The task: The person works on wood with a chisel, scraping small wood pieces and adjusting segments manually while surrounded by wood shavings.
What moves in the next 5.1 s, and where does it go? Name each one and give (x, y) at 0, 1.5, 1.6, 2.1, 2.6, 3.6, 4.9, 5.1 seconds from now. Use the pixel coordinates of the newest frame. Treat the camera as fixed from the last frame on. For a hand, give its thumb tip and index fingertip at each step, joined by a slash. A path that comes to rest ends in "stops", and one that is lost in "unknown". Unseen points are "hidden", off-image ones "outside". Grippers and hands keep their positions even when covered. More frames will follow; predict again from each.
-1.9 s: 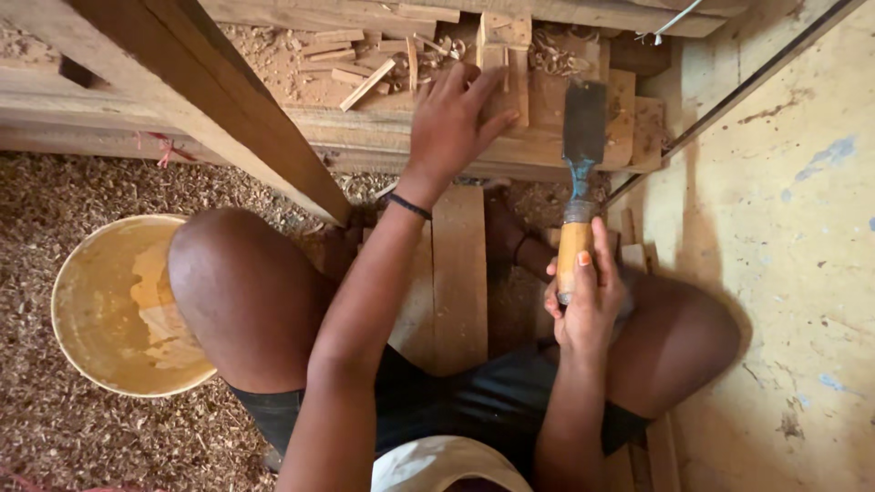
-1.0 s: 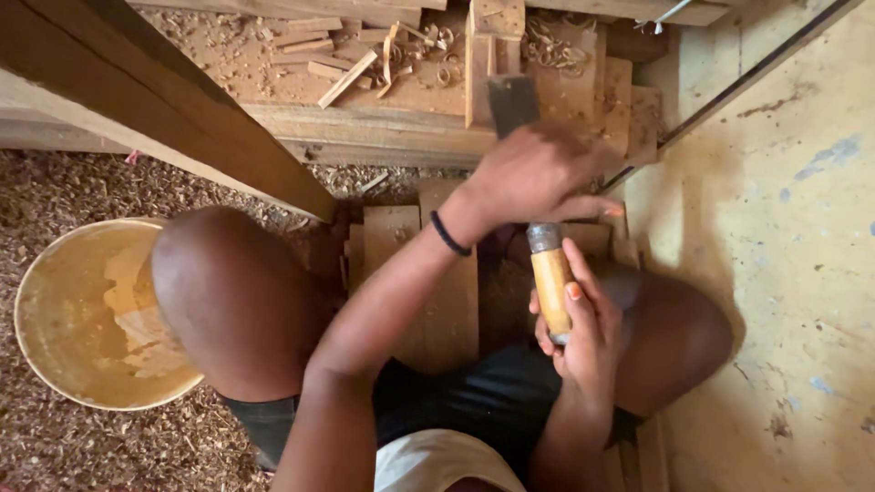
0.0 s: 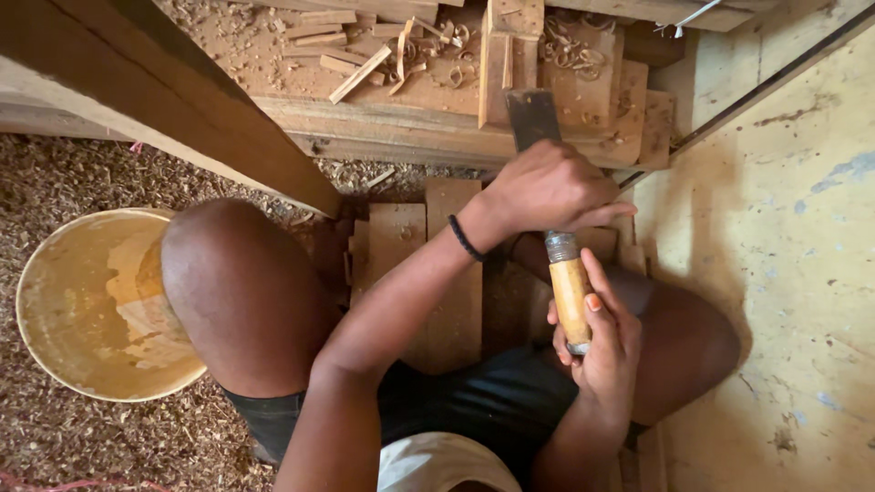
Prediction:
wide chisel with wooden handle: (555, 219) (540, 211) (537, 209) (511, 193) (495, 163) (514, 162) (548, 221) (550, 220)
left hand: (631, 214)/(585, 204) (615, 186)/(567, 181) (611, 187)/(562, 182) (577, 175)/(547, 170) (561, 151)/(563, 129) (587, 136)/(576, 129) (624, 217)/(574, 207) (623, 217)/(572, 206)
right hand: (596, 295)/(585, 253) (556, 289)/(560, 240) (552, 288)/(556, 237) (514, 264)/(520, 217) (479, 226)/(507, 182) (513, 227)/(531, 179) (581, 293)/(573, 241) (582, 288)/(574, 239)

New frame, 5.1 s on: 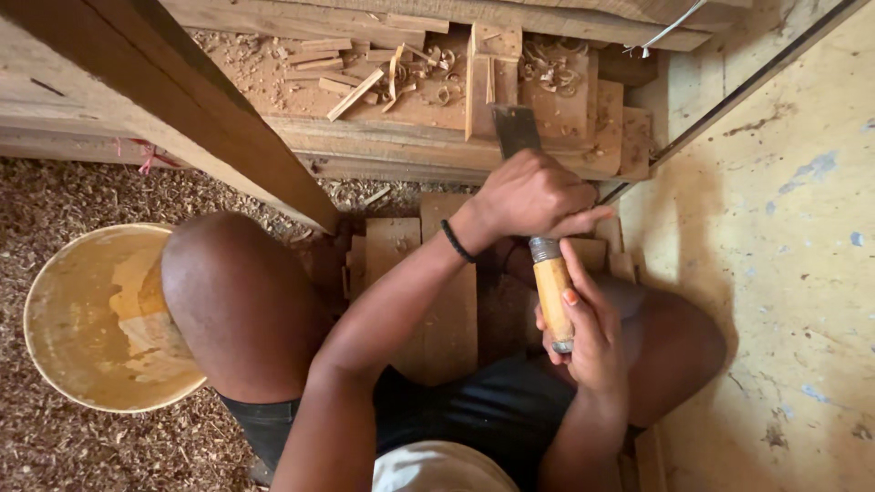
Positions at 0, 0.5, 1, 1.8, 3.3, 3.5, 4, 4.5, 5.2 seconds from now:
wide chisel with wooden handle: (539, 225) (537, 222) (535, 221) (522, 200) (556, 213) (555, 215) (577, 228) (547, 225) (535, 221)
left hand: (607, 219)/(559, 211) (604, 211)/(560, 208) (605, 197)/(563, 194) (582, 170)/(566, 157) (488, 112)/(474, 87) (490, 114)/(471, 74) (502, 112)/(478, 55) (612, 223)/(583, 205) (595, 190)/(553, 199)
right hand: (571, 289)/(563, 244) (568, 286)/(560, 241) (557, 289)/(557, 241) (532, 269)/(540, 218) (552, 288)/(565, 252) (549, 285)/(569, 250) (582, 302)/(597, 267) (576, 295)/(576, 257) (560, 288)/(560, 251)

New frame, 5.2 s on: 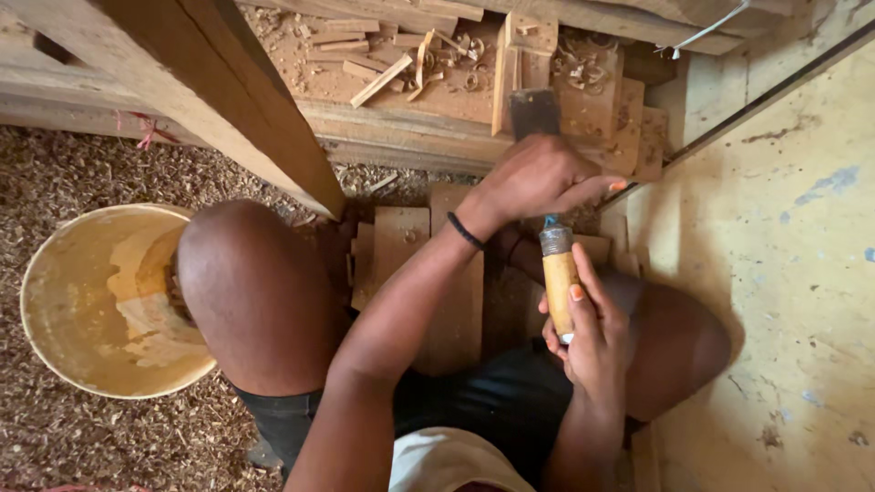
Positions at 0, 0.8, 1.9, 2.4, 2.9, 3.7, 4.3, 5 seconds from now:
wide chisel with wooden handle: (551, 217) (526, 173) (562, 215) (554, 218) (535, 216) (551, 216) (541, 215) (538, 202)
left hand: (616, 190)/(570, 196) (601, 153)/(588, 143) (636, 197)/(588, 197) (629, 196)/(588, 196) (604, 187)/(578, 187) (630, 193)/(596, 191) (609, 181)/(585, 176) (611, 167)/(575, 168)
right hand: (574, 286)/(573, 248) (534, 238)/(543, 200) (593, 283)/(586, 240) (579, 289)/(574, 246) (543, 288)/(553, 242) (575, 287)/(577, 243) (549, 289)/(561, 237) (543, 269)/(555, 223)

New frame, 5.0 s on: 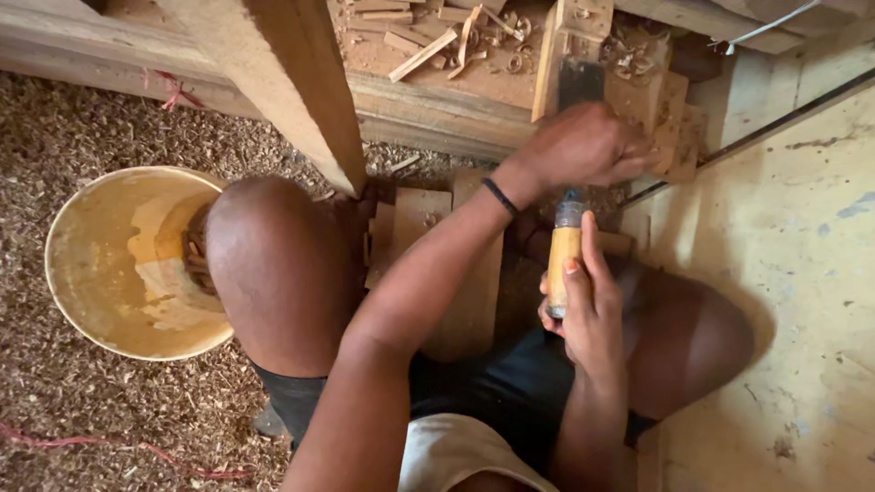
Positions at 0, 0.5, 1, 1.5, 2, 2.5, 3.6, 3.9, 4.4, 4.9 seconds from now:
wide chisel with wooden handle: (570, 193) (566, 170) (621, 191) (573, 211) (581, 216) (579, 222) (559, 188) (550, 178) (626, 171) (601, 210)
thin wood strip: (567, 54) (567, 54) (567, 54) (557, 60) (551, 65) (561, 55) (561, 55) (561, 55) (561, 55) (545, 58)
left hand: (649, 162)/(610, 161) (644, 145)/(621, 135) (565, 92)/(543, 46) (550, 99)/(539, 61) (555, 99)/(536, 58) (661, 237)/(662, 188) (619, 173)/(607, 161) (624, 163)/(613, 151) (596, 123)/(582, 101) (535, 83)/(520, 71)
right hand: (571, 262)/(586, 215) (561, 234)/(581, 192) (607, 266)/(631, 230) (559, 283)/(579, 248) (574, 290)/(594, 255) (613, 302)/(599, 258) (571, 257)/(573, 218) (551, 246)/(563, 204) (621, 248)/(635, 211) (584, 276)/(603, 247)

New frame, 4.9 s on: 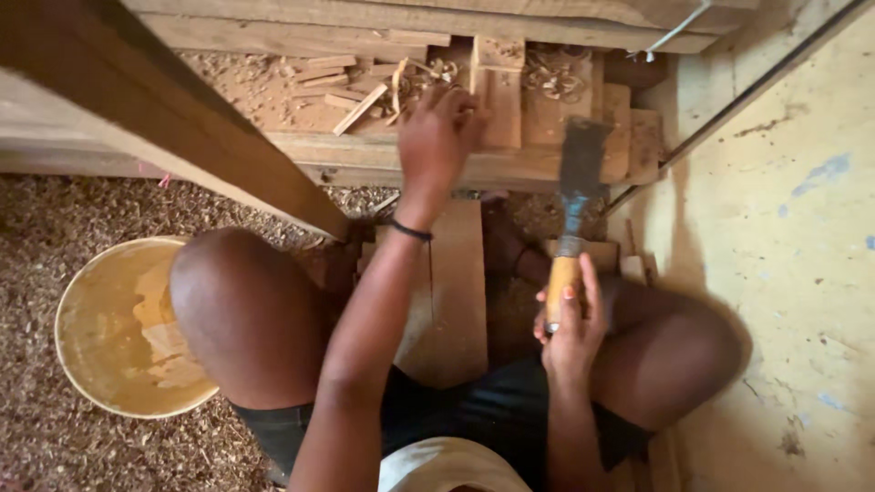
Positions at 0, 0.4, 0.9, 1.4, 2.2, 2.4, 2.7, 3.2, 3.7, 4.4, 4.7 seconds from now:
wide chisel with wooden handle: (574, 221) (565, 220) (565, 218) (559, 217) (564, 214) (566, 214) (571, 214) (562, 212) stops
thin wood strip: (481, 92) (493, 101) outside hidden hidden hidden hidden hidden hidden hidden hidden
long pale wood strip: (360, 109) (360, 109) (360, 109) (360, 109) (365, 94) (388, 89) (394, 95) (408, 108) stops
short brown wood strip: (325, 81) (325, 81) (325, 81) (325, 81) (325, 81) (325, 81) (325, 81) (325, 81) (334, 77) stops
left hand: (487, 114)/(471, 105) (474, 109)/(475, 99) (391, 7)/(386, 1) outside (396, 93)/(391, 73) (419, 86)/(401, 56) (462, 83)/(408, 36) (309, 73)/(295, 46) (324, 87)/(305, 56) (337, 88)/(323, 68) (335, 77)/(321, 63)
right hand: (567, 288)/(584, 256) (557, 288)/(575, 257) (553, 285)/(574, 253) (535, 288)/(565, 255) (542, 277)/(552, 263) (543, 277)/(555, 260) (545, 274)/(554, 267) (536, 273)/(544, 267) (531, 270)/(541, 267) (535, 277)/(544, 268) (535, 278)/(546, 270)

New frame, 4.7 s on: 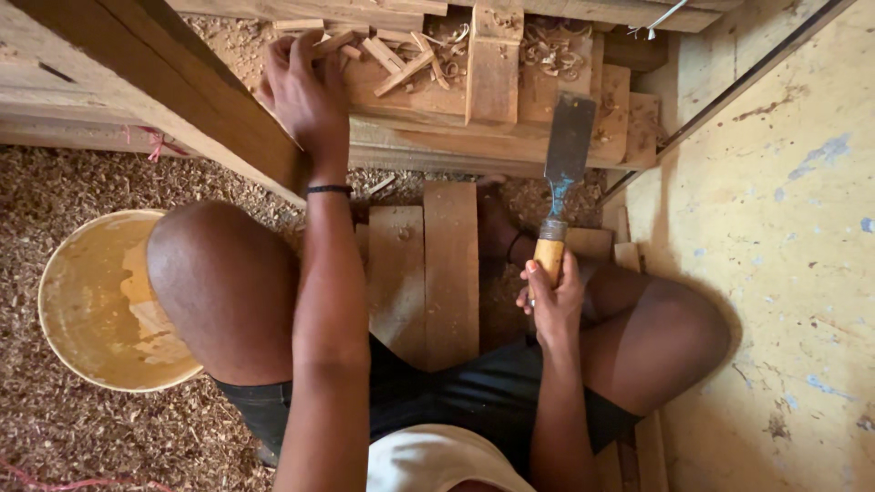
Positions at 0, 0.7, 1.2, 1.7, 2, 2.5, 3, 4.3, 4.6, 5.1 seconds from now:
wide chisel with wooden handle: (558, 200) (558, 204) (556, 208) (554, 210) (552, 210) (549, 213) (551, 212) (555, 235) (539, 225) (537, 223)
short brown wood strip: (332, 44) (338, 42) (410, 59) (487, 78) (485, 73) (493, 85) (490, 73) stops
left hand: (331, 51)/(316, 36) (332, 46)/(325, 34) (488, 80)/(497, 79) (467, 76)/(493, 50) (481, 81)/(445, 34) (495, 104)/(482, 66) (487, 101)/(485, 75) (611, 257)/(589, 222) (604, 222)/(559, 211) (599, 218)/(555, 208)
right hand: (530, 263)/(540, 255) (532, 264)/(544, 249) (531, 269)/(545, 251) (529, 274)/(546, 252) (527, 276)/(543, 252) (519, 279)/(542, 251) (525, 279)/(544, 253) (588, 312)/(580, 272) (573, 300)/(567, 260) (571, 294)/(563, 257)

